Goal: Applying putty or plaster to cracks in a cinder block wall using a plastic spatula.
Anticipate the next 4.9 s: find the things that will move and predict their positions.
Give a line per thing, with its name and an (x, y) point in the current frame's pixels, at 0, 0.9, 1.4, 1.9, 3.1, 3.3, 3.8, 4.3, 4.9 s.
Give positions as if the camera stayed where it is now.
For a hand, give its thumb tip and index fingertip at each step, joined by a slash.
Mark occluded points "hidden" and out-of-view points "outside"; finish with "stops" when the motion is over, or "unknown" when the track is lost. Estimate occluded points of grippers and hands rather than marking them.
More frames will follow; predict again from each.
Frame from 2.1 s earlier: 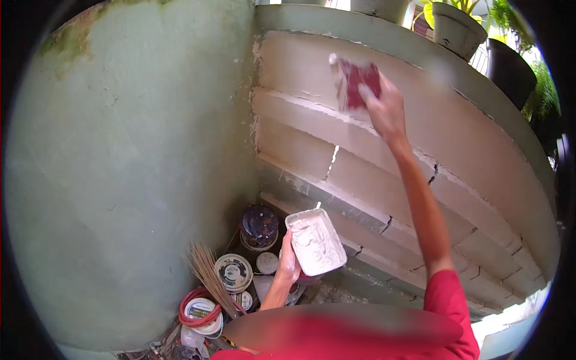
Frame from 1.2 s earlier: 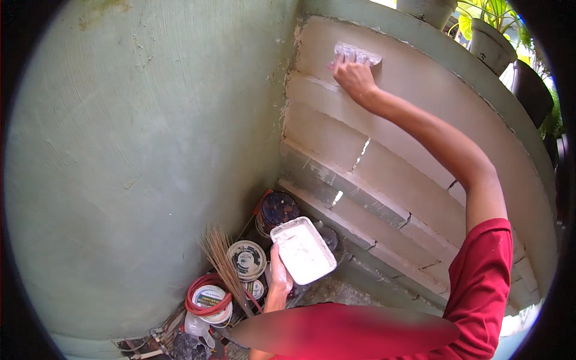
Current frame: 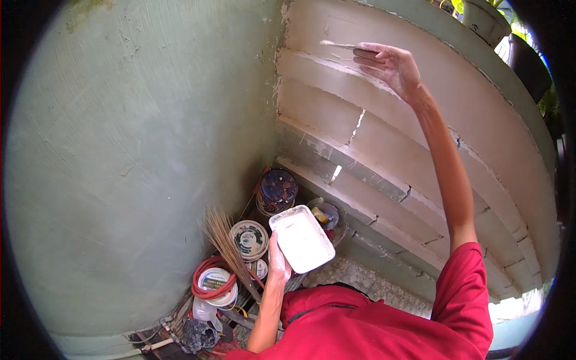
red plastic putty spatula: (351, 49) (332, 7) (330, 13) (344, 32) (367, 20) (363, 52) (399, 71) (395, 76) (399, 51)
white rectangular tub of putty: (301, 238) (296, 245) (295, 245) hidden (298, 255) (300, 254) (305, 249) (299, 254) (291, 259)
left hand: (272, 232)/(290, 225) (265, 242)/(282, 232) (265, 242)/(282, 232) unknown
right hand: (378, 51)/(361, 46) outside (336, 8)/(342, 7) (340, 26)/(351, 21) (373, 20)/(380, 21) (366, 44)/(371, 42) (425, 72)/(413, 71) (407, 76)/(419, 56) (392, 52)/(400, 43)

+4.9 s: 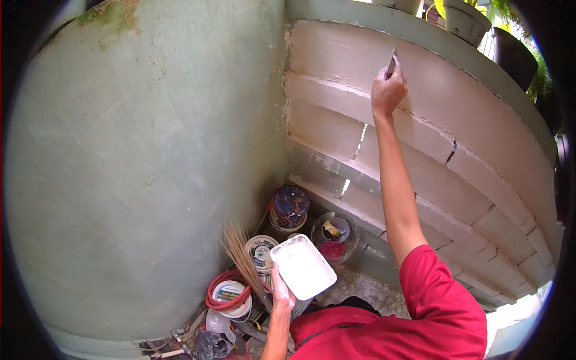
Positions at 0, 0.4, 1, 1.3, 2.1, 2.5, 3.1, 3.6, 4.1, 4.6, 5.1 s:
red plastic putty spatula: (392, 65) (341, 50) (397, 82) (351, 65) (335, 45) (326, 47) (332, 63) (305, 56) (310, 34) (307, 44) (298, 52)
white rectangular tub of putty: (303, 266) (292, 269) (297, 263) (292, 264) (288, 267) (285, 270) (281, 270) (283, 271) (285, 271) (279, 276) (277, 275)
left hand: (273, 264)/(288, 254) (263, 266)/(277, 256) (267, 258)/(282, 250) (262, 261)/(277, 252) (258, 264)/(273, 255) (255, 267)/(269, 257) (251, 269)/(265, 259) unknown
right hand: (385, 67)/(392, 57) (334, 57)/(344, 41) (388, 90)/(399, 76) (341, 76)/(351, 60) (329, 57)/(337, 44) (324, 58)/(330, 43) (323, 75)/(333, 59) (300, 66)/(305, 52) (303, 40)/(304, 40) (298, 54)/(295, 54) (297, 57)/(297, 59)

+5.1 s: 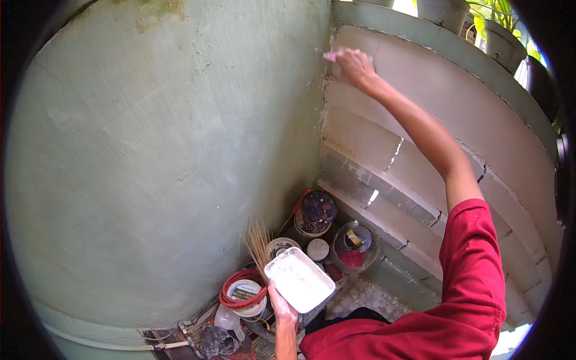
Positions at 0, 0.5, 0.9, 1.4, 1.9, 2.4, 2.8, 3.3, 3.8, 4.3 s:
red plastic putty spatula: (343, 57) (337, 67) (342, 78) (359, 49) (353, 53) (347, 60) (354, 70) (343, 53) (365, 53) (376, 42)
white rectangular tub of putty: (300, 280) (301, 280) (301, 280) (302, 280) (311, 279) (321, 267) (333, 257) (317, 254) (322, 249) (319, 253)
left hand: (269, 280)/(283, 268) (269, 280)/(283, 268) (271, 281)/(284, 269) (271, 280)/(285, 269) (280, 280)/(293, 268) (291, 268)/(304, 256) (302, 256)/(316, 245) (288, 256)/(302, 245) (293, 247)/(308, 237) (290, 249)/(303, 239)
right hand: (342, 62)/(341, 63) (343, 74)/(339, 73) (343, 85)/(339, 83) (363, 52)/(361, 53) (358, 60)/(357, 62) (356, 64)/(351, 65) (360, 66)/(346, 70) (352, 63)/(349, 61) (379, 47)/(375, 50) (387, 54)/(387, 53)

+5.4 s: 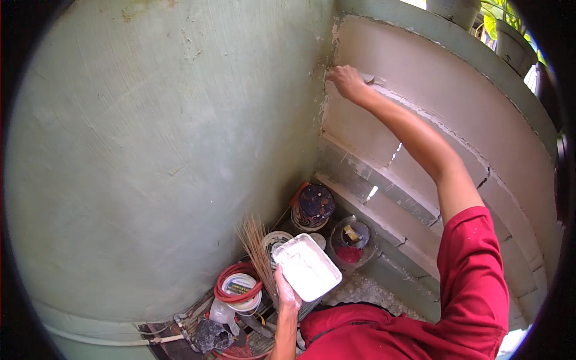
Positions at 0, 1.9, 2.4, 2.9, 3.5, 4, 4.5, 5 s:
red plastic putty spatula: (351, 76) (417, 75) (356, 50) (404, 48) (333, 27) (417, 204) (439, 278) (447, 294)
white rectangular tub of putty: hidden (297, 267) (289, 271) (282, 275) (302, 279) (320, 281) (384, 280) (401, 285)
right hand: (336, 82)/(336, 81) (411, 85)/(420, 79) (345, 57)/(359, 48) (388, 60)/(399, 52) (331, 33)/(342, 25) (426, 207)/(425, 196) (447, 282)/(443, 276) (454, 300)/(452, 292)

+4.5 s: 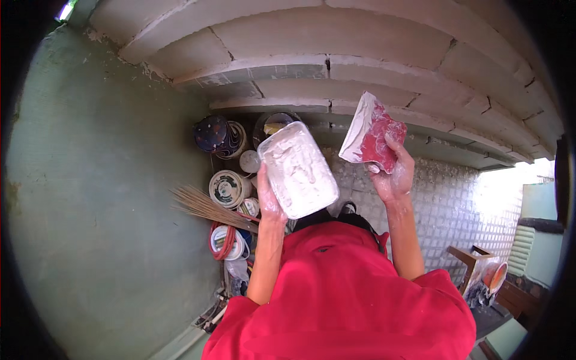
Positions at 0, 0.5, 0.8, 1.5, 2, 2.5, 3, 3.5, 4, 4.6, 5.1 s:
red plastic putty spatula: (372, 135) (395, 154) (319, 169) (281, 153) (265, 135) (188, 117) (138, 61) (133, 29) (157, 54) (142, 18) (183, 21)
white rectangular tub of putty: (298, 170) (320, 167) (312, 168) (283, 159) (247, 148) (187, 135) (197, 146) (206, 156) (212, 158) (220, 161) (222, 159)
left hand: (259, 163)/(281, 148) (285, 156)/(307, 147) (280, 155)/(301, 144) (255, 150)/(272, 140) (214, 147)/(235, 133) (163, 140)/(178, 121) unknown
right hand: (388, 137)/(379, 129) (409, 162)/(404, 147) (330, 170)/(328, 155) (288, 152)/(287, 145) (271, 132)/(270, 122) (195, 115)/(193, 106) (140, 57)/(136, 59) (134, 25)/(136, 27) (158, 47)/(152, 51) (146, 8)/(140, 12) (183, 17)/(175, 20)

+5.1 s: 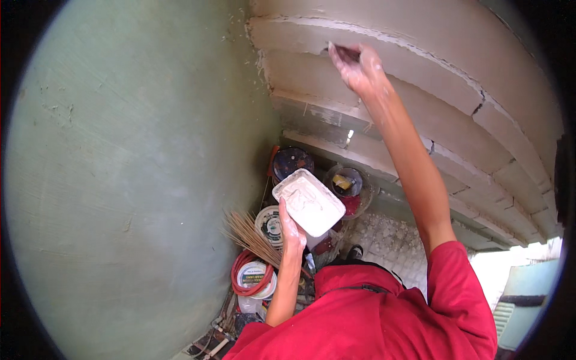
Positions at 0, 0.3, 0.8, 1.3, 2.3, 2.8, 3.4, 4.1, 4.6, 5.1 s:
red plastic putty spatula: (345, 52) (336, 18) (360, 46) (388, 66) (279, 32) (375, 54) (460, 95) (403, 58) (408, 60) (483, 114)
white rectangular tub of putty: (309, 202) (309, 205) (310, 208) (317, 206) (307, 217) (306, 215) (323, 215) (342, 217) (340, 209) hidden
right hand: (347, 47)/(336, 44) (345, 17)/(335, 14) (368, 41)/(361, 38) (389, 60)/(382, 59) (288, 60)/(292, 57) (367, 85)/(362, 69) (451, 117)/(446, 98) (398, 91)/(398, 87) (409, 97)/(401, 77) (474, 134)/(469, 115)

